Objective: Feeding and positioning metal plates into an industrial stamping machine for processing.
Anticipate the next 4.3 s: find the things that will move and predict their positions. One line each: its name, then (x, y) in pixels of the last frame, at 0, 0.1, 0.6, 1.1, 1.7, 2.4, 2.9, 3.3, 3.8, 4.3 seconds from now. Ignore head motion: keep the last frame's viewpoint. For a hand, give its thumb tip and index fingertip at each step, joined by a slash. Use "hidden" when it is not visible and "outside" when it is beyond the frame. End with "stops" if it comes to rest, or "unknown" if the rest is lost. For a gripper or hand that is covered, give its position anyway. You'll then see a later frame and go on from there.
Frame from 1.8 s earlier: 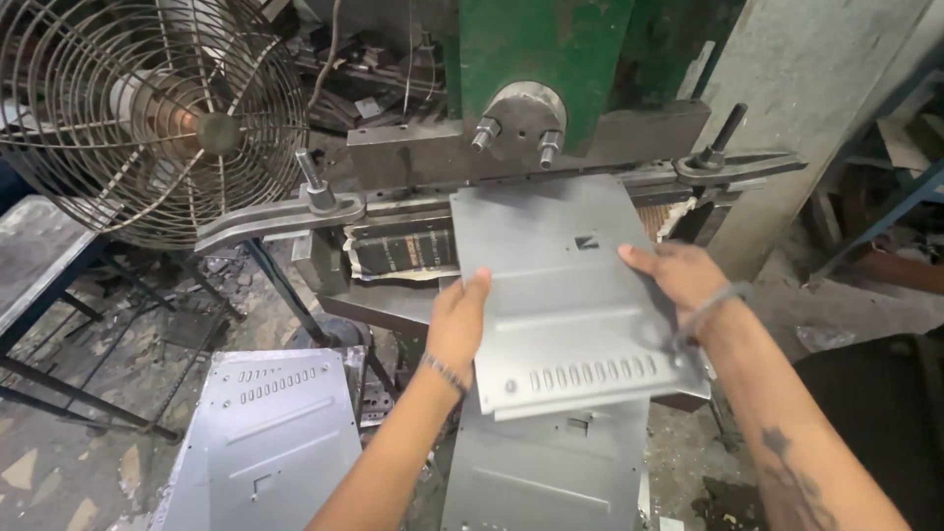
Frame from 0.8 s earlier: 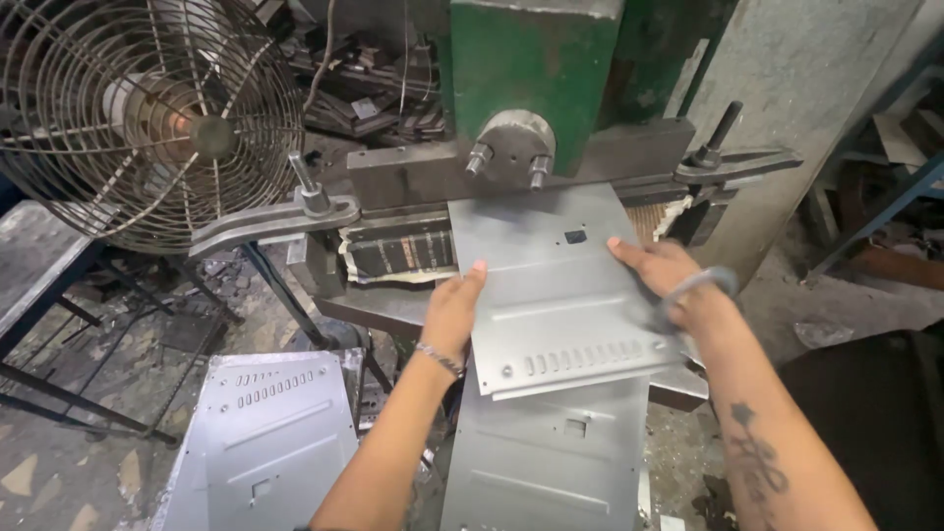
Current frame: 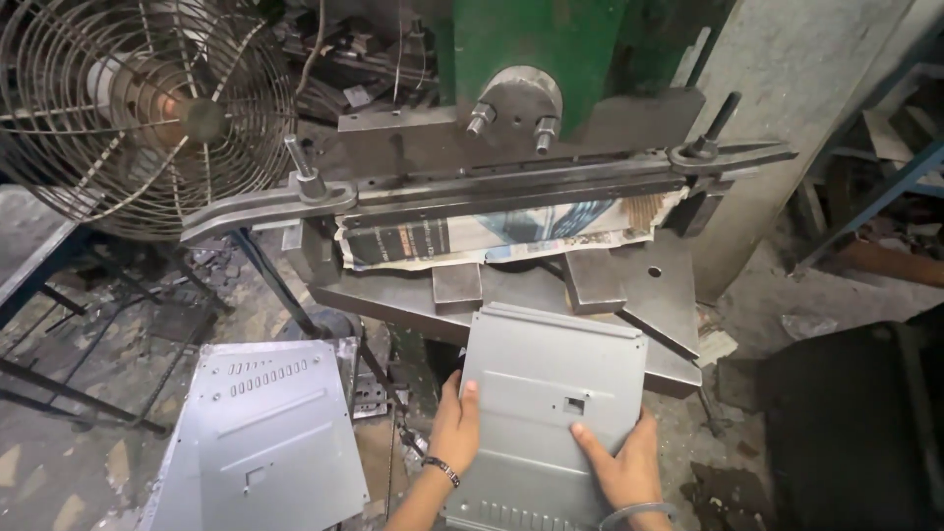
grey vented metal plate: (277, 440) (277, 440) (299, 431) (312, 426) (552, 273) (555, 268) (481, 418) (509, 419) (556, 275) (556, 275)
right hand: (579, 429)/(631, 408) (578, 428)/(635, 399) (678, 444)/(732, 439) (573, 416)/(560, 396) (625, 263)/(627, 271) (625, 257)/(634, 269) (572, 446)/(592, 397) (561, 426)/(555, 423) (629, 259)/(610, 271) (623, 257)/(612, 268)

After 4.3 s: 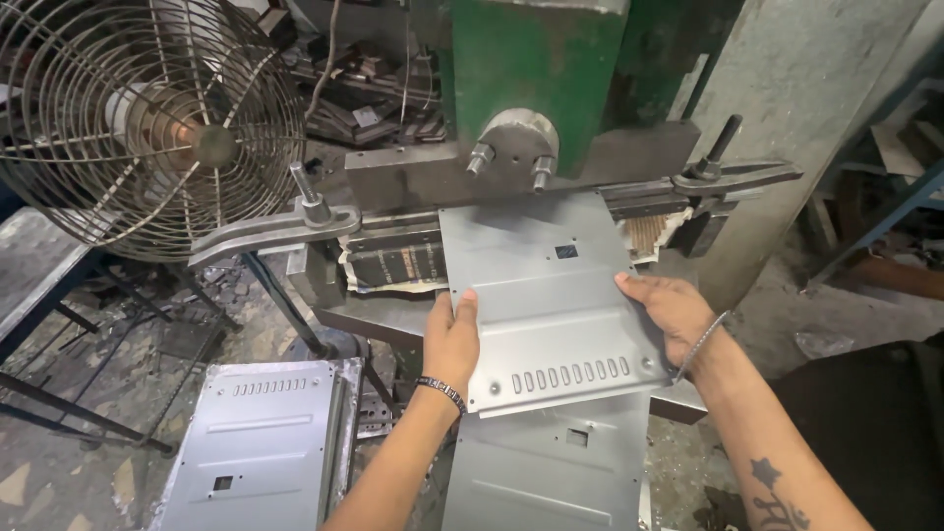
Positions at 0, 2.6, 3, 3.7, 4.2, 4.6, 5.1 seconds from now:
grey vented metal plate: (550, 301) (535, 459) stops
grey vented metal plate: (251, 457) hidden hidden (549, 293) (546, 299) (544, 302) (509, 378)
right hand: (620, 278)/(610, 289) (668, 477)/(691, 458) (554, 430)/(524, 426) (610, 262)/(607, 272) (605, 263)/(602, 272) (619, 295)/(612, 304) (574, 429)/(606, 379)

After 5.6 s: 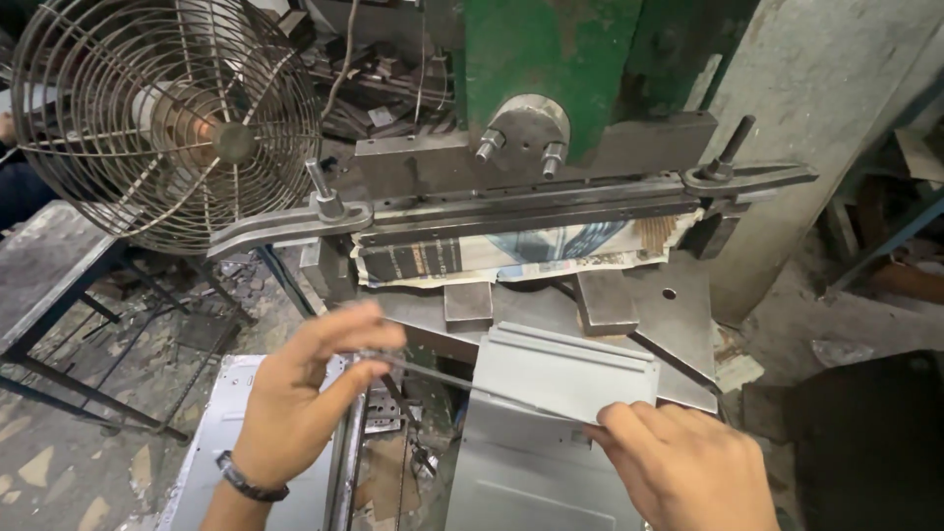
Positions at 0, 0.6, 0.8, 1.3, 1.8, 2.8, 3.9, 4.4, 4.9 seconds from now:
grey vented metal plate: (479, 389) (558, 300) (556, 302) (563, 302) (560, 398) (560, 474) stops
grey vented metal plate: (258, 450) (258, 450) (258, 450) (258, 450) (258, 450) (272, 446) (449, 421) (562, 306) (563, 303)
left hand: (378, 369)/(362, 309) (483, 306)/(498, 306) (483, 307)/(498, 306) (482, 306)/(497, 302) (481, 411)/(461, 370) (219, 366)/(196, 378) (364, 490)/(369, 482) (491, 316)/(507, 328) (492, 311)/(509, 319)
right hand: (605, 444)/(614, 413) (636, 315)/(628, 324) (633, 315)/(623, 322) (635, 312)/(626, 319) (645, 438)/(659, 414) (663, 483)/(709, 441) (582, 427)/(548, 429) (637, 284)/(638, 296) (635, 279)/(637, 294)

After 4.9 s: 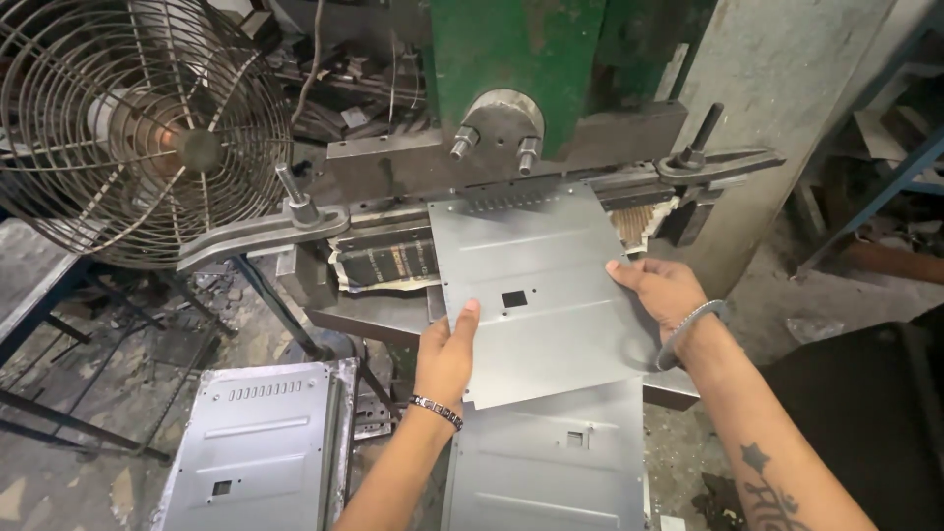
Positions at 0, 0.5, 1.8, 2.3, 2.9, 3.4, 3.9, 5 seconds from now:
grey vented metal plate: (540, 291) (540, 290) (500, 403) (540, 290) (541, 291) (542, 417) (532, 447) (525, 435)
left hand: (472, 304)/(489, 311) (471, 304)/(490, 310) (450, 338)/(386, 292) (463, 290)/(474, 290) (462, 290)/(474, 291) (467, 413)/(432, 376) (467, 422)/(449, 408) (401, 391)/(410, 395)
right hand: (612, 265)/(615, 279) (613, 264)/(616, 277) (565, 404)/(561, 400) (594, 267)/(585, 280) (594, 271)/(591, 282) (611, 421)/(666, 381) (588, 445)/(629, 425) (613, 454)/(654, 435)

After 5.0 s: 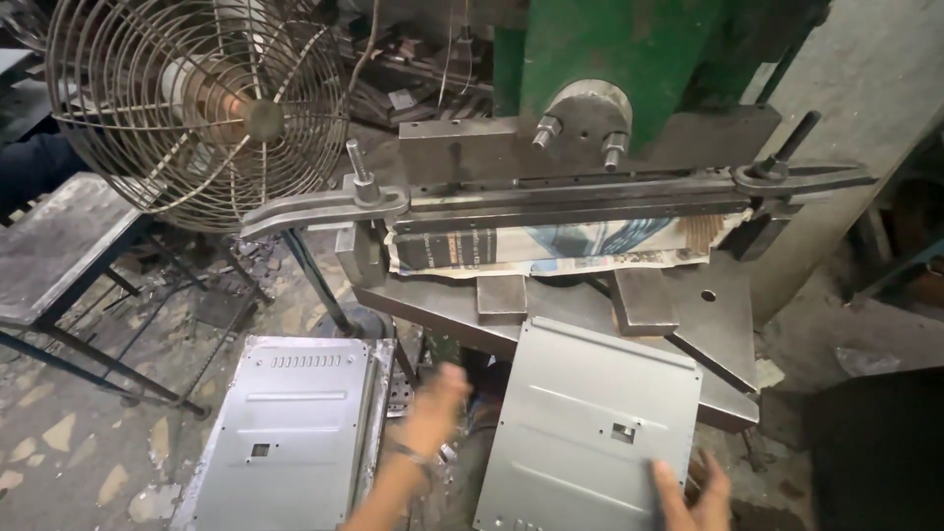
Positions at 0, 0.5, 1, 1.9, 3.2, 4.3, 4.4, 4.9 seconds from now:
grey vented metal plate: (288, 434) hidden hidden (625, 298) (579, 370) (622, 295) stops

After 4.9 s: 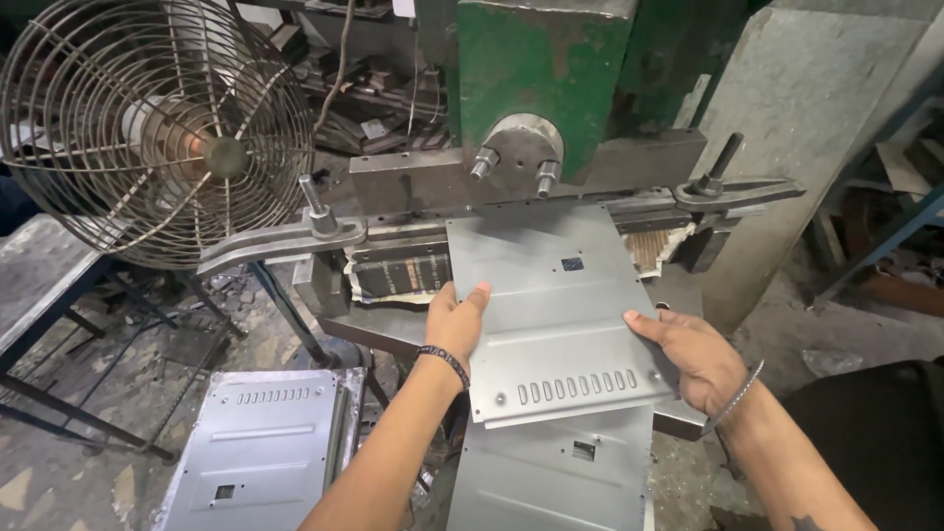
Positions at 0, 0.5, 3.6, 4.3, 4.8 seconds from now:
grey vented metal plate: (555, 313) (555, 321) (536, 466) stops
grey vented metal plate: (257, 465) (257, 465) (304, 420) (541, 311) (544, 313)
left hand: (484, 285)/(487, 288) (483, 295)/(479, 292) outside/(281, 513) (477, 343)/(491, 344) (485, 383)/(495, 369)
right hand: (630, 316)/(621, 323) (649, 319)/(635, 329) (568, 408)/(544, 406) (625, 303)/(627, 318) (636, 323)/(631, 333)

